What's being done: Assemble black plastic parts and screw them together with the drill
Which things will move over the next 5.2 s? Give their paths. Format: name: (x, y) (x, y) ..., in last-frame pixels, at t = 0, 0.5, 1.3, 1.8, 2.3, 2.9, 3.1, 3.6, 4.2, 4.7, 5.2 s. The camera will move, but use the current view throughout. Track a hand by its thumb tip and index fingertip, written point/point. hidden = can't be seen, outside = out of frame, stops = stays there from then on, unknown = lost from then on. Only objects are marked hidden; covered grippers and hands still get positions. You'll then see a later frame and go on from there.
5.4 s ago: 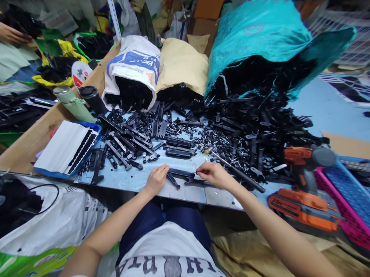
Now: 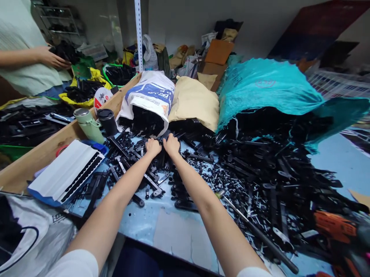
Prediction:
black plastic channel bar: (166, 137) (172, 135) (192, 224) (187, 233) (182, 225) (176, 218) (171, 217) (172, 231) (174, 236) (167, 226) (166, 226)
short black plastic hinge arm: hidden (147, 158) (171, 222) (171, 221) (166, 216) (165, 218) hidden hidden hidden hidden hidden
flat forked black plastic arm: hidden hidden hidden hidden hidden hidden hidden hidden (186, 212) (192, 244) (197, 243)
left hand: (161, 145)/(157, 145) (154, 159)/(151, 154) (170, 227)/(174, 217) (174, 223)/(177, 208) (168, 218)/(172, 204) (164, 223)/(168, 206) (162, 222)/(166, 206) (162, 237)/(165, 217) (173, 234)/(176, 223) (188, 263)/(184, 229) (189, 251)/(185, 230)
right hand: (165, 140)/(168, 138) (174, 140)/(174, 140) (189, 231)/(185, 213) (184, 221)/(178, 202) (179, 215)/(178, 195) (171, 227)/(170, 205) (167, 230)/(170, 207) (144, 165)/(143, 157) (189, 236)/(185, 227) (195, 254)/(198, 247) (197, 251)/(201, 245)

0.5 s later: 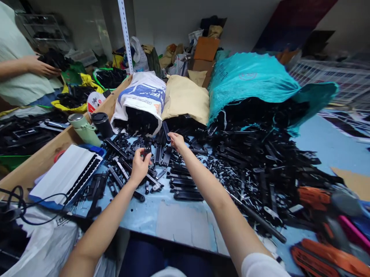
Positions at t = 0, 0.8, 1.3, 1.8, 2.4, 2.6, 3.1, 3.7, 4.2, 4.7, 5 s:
black plastic channel bar: (166, 132) (190, 212) (186, 219) (180, 212) (174, 206) (169, 205) (173, 220) (175, 224) (167, 216) (167, 216) (170, 218)
short black plastic hinge arm: (143, 155) (171, 212) (169, 210) (165, 205) (163, 207) hidden hidden hidden hidden hidden hidden
flat forked black plastic arm: hidden hidden hidden hidden hidden hidden hidden (184, 201) (192, 231) (196, 229) (200, 230)
left hand: (150, 155)/(147, 151) (170, 216)/(174, 207) (172, 211)/(175, 197) (166, 206)/(169, 194) (163, 211)/(165, 196) (160, 210)/(163, 195) (163, 226)/(164, 208) (173, 221)/(176, 212) (189, 246)/(183, 217) (188, 236)/(184, 218) (195, 239)/(190, 217)
right hand: (168, 136)/(169, 136) (187, 217)/(183, 202) (181, 208)/(175, 192) (177, 203)/(174, 186) (169, 214)/(167, 194) (166, 216)/(166, 195) (141, 162)/(140, 154) (187, 221)/(183, 214) (194, 238)/(197, 232) (196, 234)/(199, 229) (200, 233)/(202, 228)

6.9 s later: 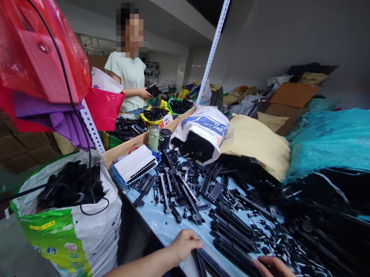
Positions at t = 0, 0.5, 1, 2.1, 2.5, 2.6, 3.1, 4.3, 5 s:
black plastic channel bar: (213, 264) (214, 267) (218, 273) (217, 274) (216, 272) (218, 272) (216, 273) outside (225, 242)
short black plastic hinge arm: (201, 265) (200, 267) (202, 273) hidden hidden hidden hidden hidden hidden
left hand: (204, 243)/(197, 243) (204, 242)/(196, 244) (208, 247)/(198, 247) outside outside outside outside outside (221, 219)/(221, 207)

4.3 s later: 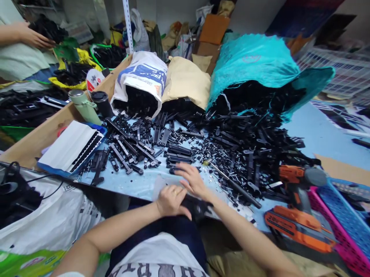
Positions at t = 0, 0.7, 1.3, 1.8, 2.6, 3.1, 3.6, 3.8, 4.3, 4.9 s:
black plastic channel bar: (190, 203) (175, 170) stops
black plastic channel bar: hidden hidden (171, 146) (176, 159) (185, 182) (183, 177) (182, 182) (181, 177) (181, 181) (188, 186)
left hand: (193, 223)/(187, 195) (169, 156)/(168, 148) (145, 122)/(147, 122) (148, 119)/(148, 119) (174, 177)/(176, 169) (175, 183)/(179, 173) (177, 177)/(180, 167) (178, 176)/(182, 166) (179, 174)/(184, 168) (177, 182)/(179, 186)
right hand: (181, 187)/(174, 174) (164, 134)/(160, 135) (169, 151)/(168, 145) unknown

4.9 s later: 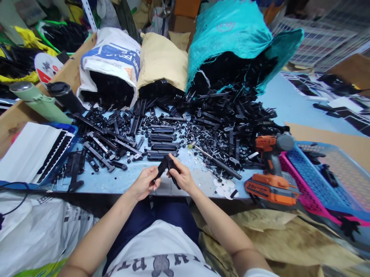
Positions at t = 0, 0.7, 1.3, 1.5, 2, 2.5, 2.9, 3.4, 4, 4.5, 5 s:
black plastic channel bar: (173, 172) (160, 175) (160, 175) (159, 175) (161, 177) (162, 179) (183, 181) (183, 181) (176, 180) (177, 180) (174, 179)
short black plastic hinge arm: (160, 171) (152, 186) hidden hidden hidden hidden (171, 190) (171, 190) (167, 190) (168, 190) hidden
flat forked black plastic arm: hidden (175, 111) (189, 181) (190, 177) (183, 185) (185, 183) (195, 189) (201, 191) (201, 191) (201, 191) (195, 186)
left hand: (159, 170)/(162, 173) (150, 188)/(151, 191) (168, 180)/(172, 176) (167, 178)/(171, 173) (177, 188)/(175, 174) (177, 188)/(174, 177) (200, 154)/(199, 153) (178, 158)/(176, 160) (164, 173)/(160, 175) (166, 174)/(164, 172) (188, 190)/(188, 178)
right hand: (171, 169)/(167, 155) (177, 124)/(174, 120) (193, 182)/(190, 177) (191, 179)/(194, 178) (181, 190)/(184, 186) (181, 187)/(184, 183) (194, 192)/(197, 187) (212, 148)/(209, 145) (215, 148)/(212, 146) (196, 179)/(195, 181) (193, 184)/(188, 177)

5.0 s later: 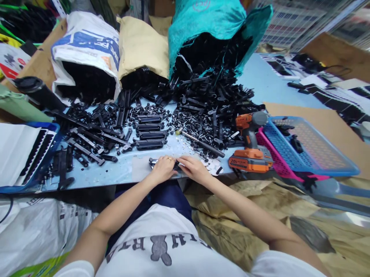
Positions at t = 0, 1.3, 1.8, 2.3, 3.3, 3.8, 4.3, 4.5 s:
black plastic channel bar: (164, 163) (157, 159) (159, 160) (169, 197) (160, 152) stops
flat forked black plastic arm: (184, 167) (185, 164) (178, 165) (180, 204) hidden hidden hidden hidden
left hand: (177, 171)/(177, 161) (148, 168)/(146, 173) (153, 168)/(151, 165) (163, 184)/(157, 188) (166, 161)/(162, 144) unknown
right hand: (181, 165)/(176, 159) (148, 164)/(142, 156) (165, 168)/(166, 154) (191, 206)/(192, 193) unknown

